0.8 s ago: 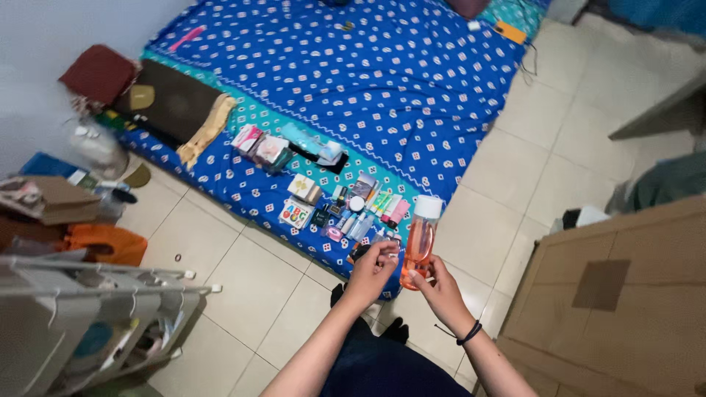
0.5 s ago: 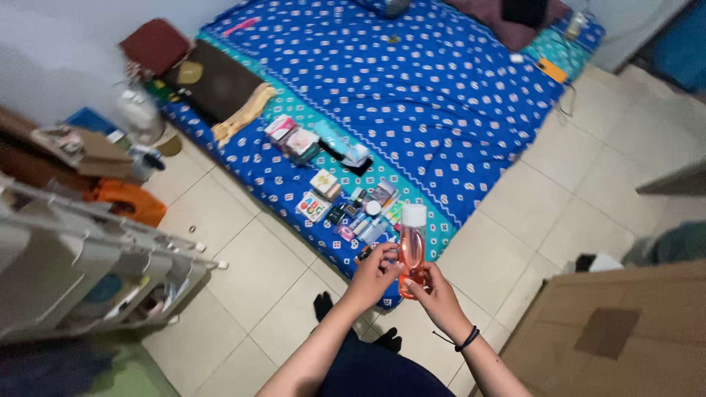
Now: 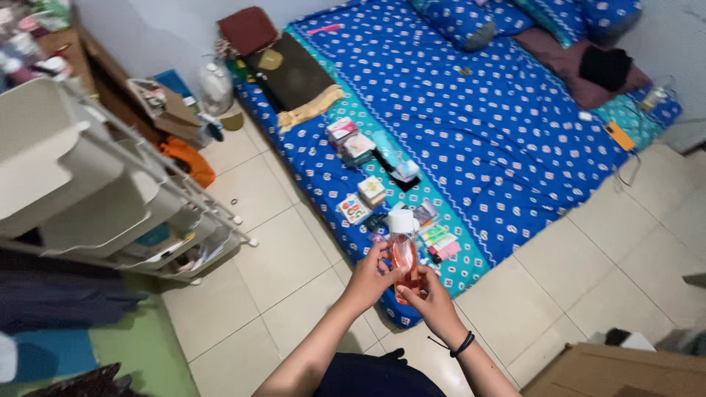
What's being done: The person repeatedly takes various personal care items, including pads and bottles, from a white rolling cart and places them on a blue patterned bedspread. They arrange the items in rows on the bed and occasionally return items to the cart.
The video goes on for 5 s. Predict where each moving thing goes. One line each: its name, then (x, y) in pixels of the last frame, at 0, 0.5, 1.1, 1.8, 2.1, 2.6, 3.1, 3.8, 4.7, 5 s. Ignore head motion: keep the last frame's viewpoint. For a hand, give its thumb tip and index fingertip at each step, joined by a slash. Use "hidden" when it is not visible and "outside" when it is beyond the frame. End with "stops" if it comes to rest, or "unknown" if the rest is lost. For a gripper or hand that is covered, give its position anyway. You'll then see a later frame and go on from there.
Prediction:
orange bottle with white cap: (404, 256) (250, 295) outside outside outside outside outside outside outside outside
left hand: (404, 270)/(393, 246) (347, 266)/(332, 245) (253, 275)/(241, 253) (171, 247)/(157, 233) (146, 217)/(134, 205) (101, 183)/(97, 181) (52, 172)/(43, 173) (51, 139)/(34, 133) (130, 137)/(117, 134) (133, 133)/(120, 132)
right hand: (401, 288)/(409, 273) (348, 290)/(355, 268) (283, 292)/(274, 280) (199, 272)/(198, 251) (172, 244)/(172, 221) (142, 177)/(132, 161) (138, 143)/(130, 133) (114, 123)/(107, 112) (114, 118)/(107, 105) (112, 119)/(105, 105)

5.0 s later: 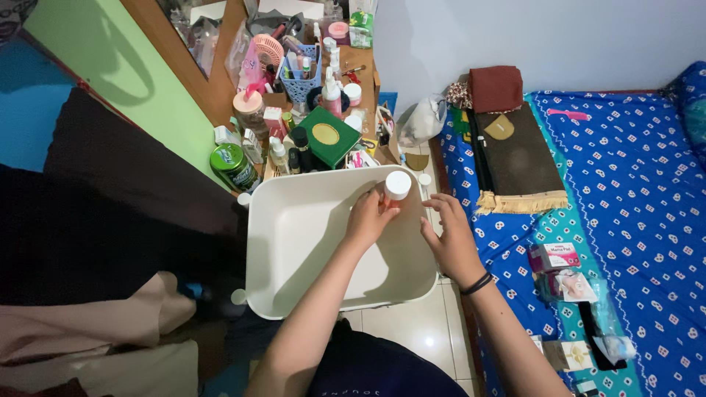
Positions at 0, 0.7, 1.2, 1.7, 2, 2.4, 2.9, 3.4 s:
orange bottle with white cap: (393, 194) (403, 190) (403, 193) (400, 197) (411, 197) stops
white tiered rolling cart: (340, 243) (340, 243) (340, 243) (340, 243) (340, 243) (336, 230) (351, 223) (361, 227)
left hand: (397, 211)/(384, 201) (396, 210)/(384, 190) (393, 213)/(383, 191) (387, 225)/(370, 194) (377, 237)/(361, 203) (380, 240)/(369, 207) (392, 238)/(382, 205) (401, 244)/(393, 211)
right hand: (422, 222)/(425, 203) (424, 221)/(427, 205) (424, 219)/(427, 204) (419, 222)/(423, 204) (419, 222)/(426, 202) (419, 219)/(427, 201) (434, 219)/(442, 199) (444, 224)/(454, 206)

